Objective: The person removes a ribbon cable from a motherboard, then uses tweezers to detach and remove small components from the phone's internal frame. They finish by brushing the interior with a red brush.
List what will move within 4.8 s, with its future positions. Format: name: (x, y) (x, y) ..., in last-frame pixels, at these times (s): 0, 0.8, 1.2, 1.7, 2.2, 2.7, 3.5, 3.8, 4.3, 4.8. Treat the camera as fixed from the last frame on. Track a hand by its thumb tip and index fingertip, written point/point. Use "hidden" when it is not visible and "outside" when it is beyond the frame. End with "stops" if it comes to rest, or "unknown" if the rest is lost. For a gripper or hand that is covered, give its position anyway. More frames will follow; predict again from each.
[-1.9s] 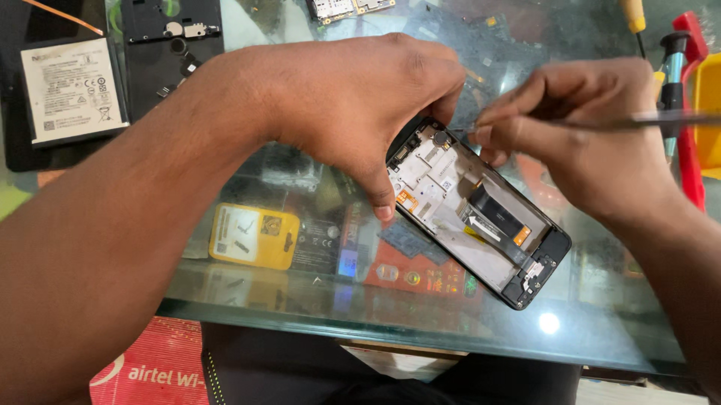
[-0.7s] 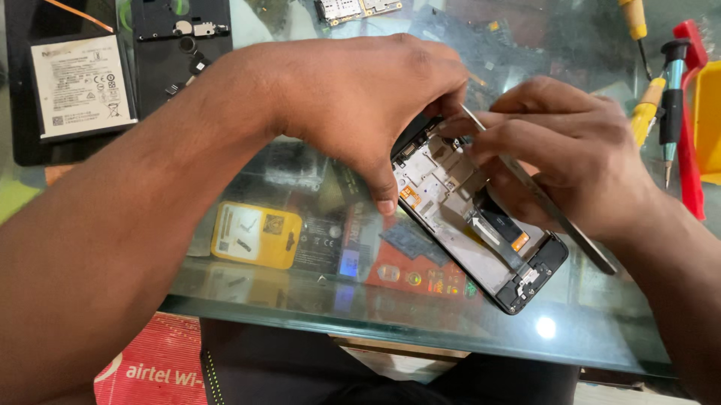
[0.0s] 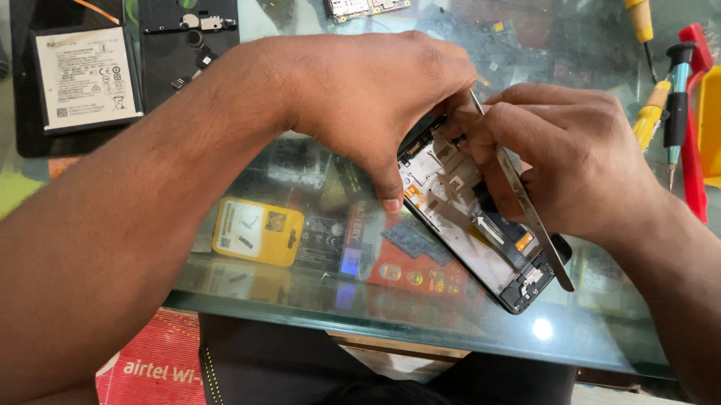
opened phone frame with ribbon cables: (480, 214) (479, 213) (479, 213) (477, 213) (479, 215) (479, 214) (505, 224) (534, 198) (569, 178) (579, 170)
metal tweezers: (520, 191) (559, 189) (619, 163) (595, 167) (594, 173) (586, 175) (580, 204) (689, 187) (717, 207) (720, 201)
left hand: (384, 208)/(443, 120) (384, 209)/(445, 117) (387, 196)/(459, 114) (391, 190)/(458, 126) (390, 190)/(455, 125) (393, 189)/(456, 109) (431, 212)/(498, 91) (483, 219)/(540, 46) (525, 245)/outside (531, 230)/outside
right hand: (491, 159)/(495, 150) (496, 139)/(520, 147) (516, 137)/(554, 126) (507, 148)/(549, 136) (506, 154)/(550, 139) (503, 150)/(543, 138) (502, 158)/(570, 152) (558, 118)/(639, 123) (590, 124)/(624, 105) (605, 114)/(639, 101)

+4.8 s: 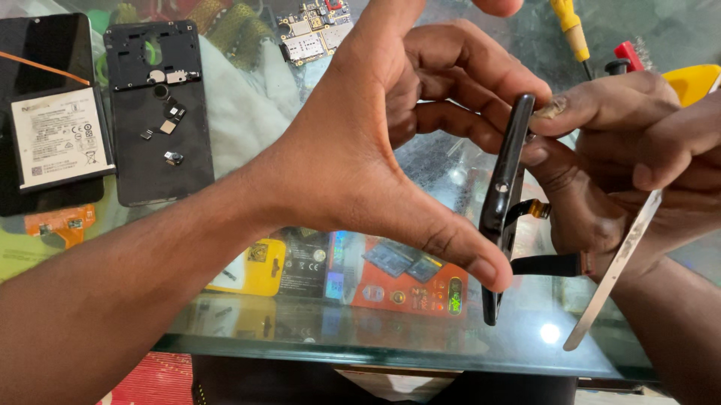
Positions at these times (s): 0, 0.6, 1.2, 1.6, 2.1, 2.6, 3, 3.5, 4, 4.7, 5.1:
opened phone frame with ribbon cables: (506, 206) (503, 206) (508, 183) (507, 187) (486, 184) (469, 200) (461, 199) (433, 212) (427, 216) (422, 215) (420, 215)
metal tweezers: (642, 223) (655, 222) (688, 181) (679, 168) (662, 170) (629, 177) (595, 185) (619, 151) (548, 163) (504, 158) (500, 159)
left hand: (455, 273)/(474, 38) (456, 255)/(477, 29) (448, 228)/(486, 15) (460, 229)/(493, 16) (428, 186)/(475, 31) (402, 171)/(466, 65) (403, 160)/(451, 90) (394, 138)/(450, 106) (361, 180)/(442, 91) (361, 176)/(424, 103) (357, 178)/(421, 101)
right hand: (535, 144)/(560, 133) (533, 144)/(552, 129) (555, 127)/(625, 112) (553, 126)/(616, 146) (519, 115)/(583, 132) (499, 123)/(556, 148) (479, 124)/(533, 155) (525, 109)/(505, 116) (474, 159)/(455, 149) (444, 157)/(443, 158) (442, 154)/(441, 157)

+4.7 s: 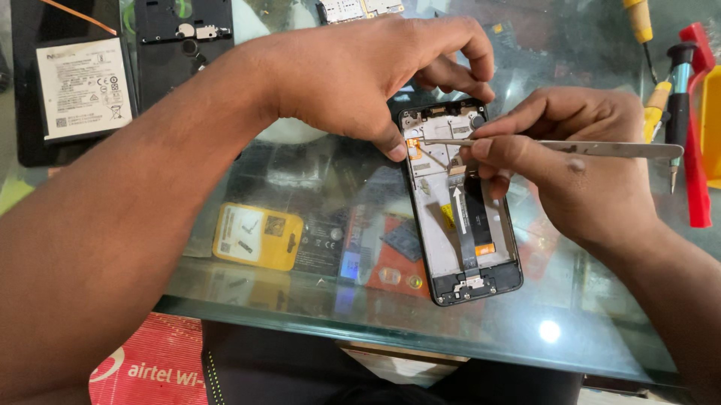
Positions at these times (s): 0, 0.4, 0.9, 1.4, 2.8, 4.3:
opened phone frame with ribbon cables: (460, 202) (458, 202) (458, 203) (460, 203) (460, 204) (451, 216)
metal tweezers: (558, 146) (552, 147) (551, 135) (552, 129) (597, 116) (550, 185)
left hand: (395, 157)/(476, 79) (390, 158)/(472, 76) (390, 156)/(471, 76) (396, 156)/(474, 77) (418, 140)/(482, 70) (384, 167)/(486, 51)
right hand: (488, 141)/(486, 142) (486, 138)/(484, 142) (486, 132)/(482, 137) (490, 132)/(484, 134) (545, 104)/(534, 105) (484, 155)/(495, 139)

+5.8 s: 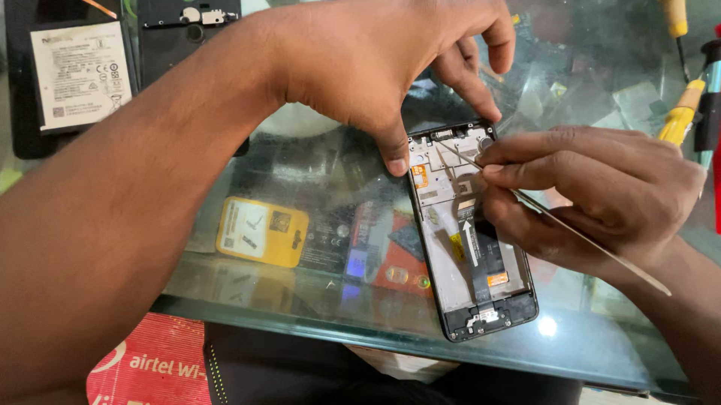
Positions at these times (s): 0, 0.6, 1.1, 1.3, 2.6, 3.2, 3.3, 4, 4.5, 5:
metal tweezers: (550, 215) (525, 223) (522, 233) (524, 227) (587, 208) (586, 196) (582, 200) (593, 147) (664, 104) outside
left hand: (396, 176)/(492, 66) (395, 177)/(492, 70) (398, 181)/(485, 72) (399, 180)/(487, 71) (397, 179)/(489, 73) (398, 179)/(488, 75) (396, 179)/(488, 74) (396, 178)/(489, 75) (428, 160)/(513, 57) unknown
right hand: (480, 188)/(511, 178) (461, 191)/(486, 182) (464, 186)/(486, 183) (467, 188)/(488, 183) (506, 158)/(527, 154) (509, 160)/(524, 151) (512, 159)/(527, 150) (565, 147)/(542, 139) (683, 94)/(641, 98) (682, 81)/(633, 95)

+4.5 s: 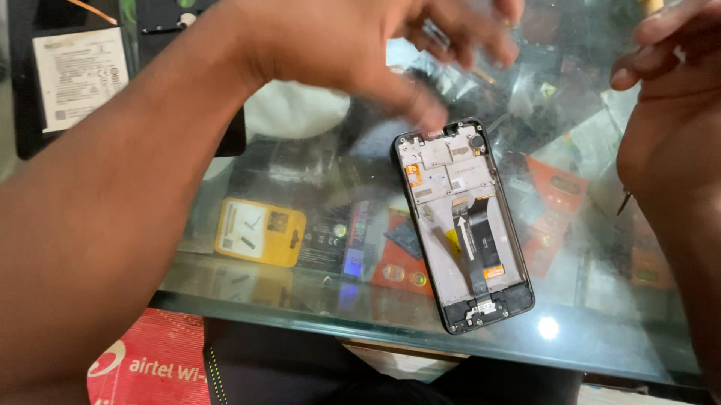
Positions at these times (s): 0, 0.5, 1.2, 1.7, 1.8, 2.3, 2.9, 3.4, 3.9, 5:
metal tweezers: (636, 92) (702, 50) (635, 125) (566, 132) (563, 129) hidden hidden hidden hidden hidden
tiny dark phone component: hidden hidden hidden (496, 75) (497, 73) (496, 73) (496, 119) (490, 122) (495, 108) (498, 103)
right hand: (654, 83)/(616, 88) (653, 71)/(609, 86) (562, 73)/(546, 72) (515, 110)/(522, 86) (519, 111)/(525, 86) (551, 100)/(517, 82) (502, 115)/(523, 91) (498, 116)/(508, 104) (493, 115)/(518, 112) (505, 107)/(515, 94)

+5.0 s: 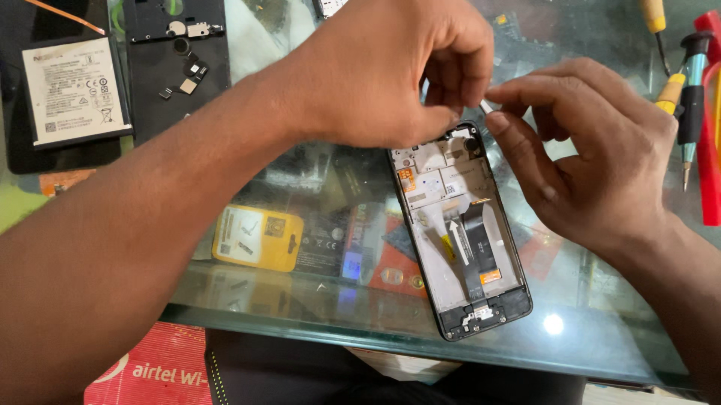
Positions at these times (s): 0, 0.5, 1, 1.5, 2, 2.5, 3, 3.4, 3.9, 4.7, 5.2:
opened phone frame with ribbon cables: (460, 231) (460, 231) (456, 238) (450, 247) (448, 248) (448, 250) stops
tiny dark phone component: (484, 107) (479, 122) hidden hidden hidden hidden hidden (456, 152) (458, 155) hidden hidden
left hand: (454, 116)/(461, 101) (447, 129)/(466, 112) (441, 136)/(465, 107) (453, 151)/(479, 99) (448, 144)/(479, 90) (449, 140)/(489, 101) (452, 149)/(493, 101) (433, 151)/(458, 149) (440, 145)/(445, 147) (445, 157)/(450, 148) (445, 144)/(454, 136)
right hand: (493, 111)/(502, 97) (492, 131)/(493, 109) (484, 156)/(471, 121) (479, 153)/(485, 137) (476, 156)/(485, 140) (480, 157)/(488, 141) (486, 156)/(489, 138) (483, 158)/(490, 141) (508, 164)/(492, 138) (506, 165)/(498, 137) (501, 163)/(493, 137)

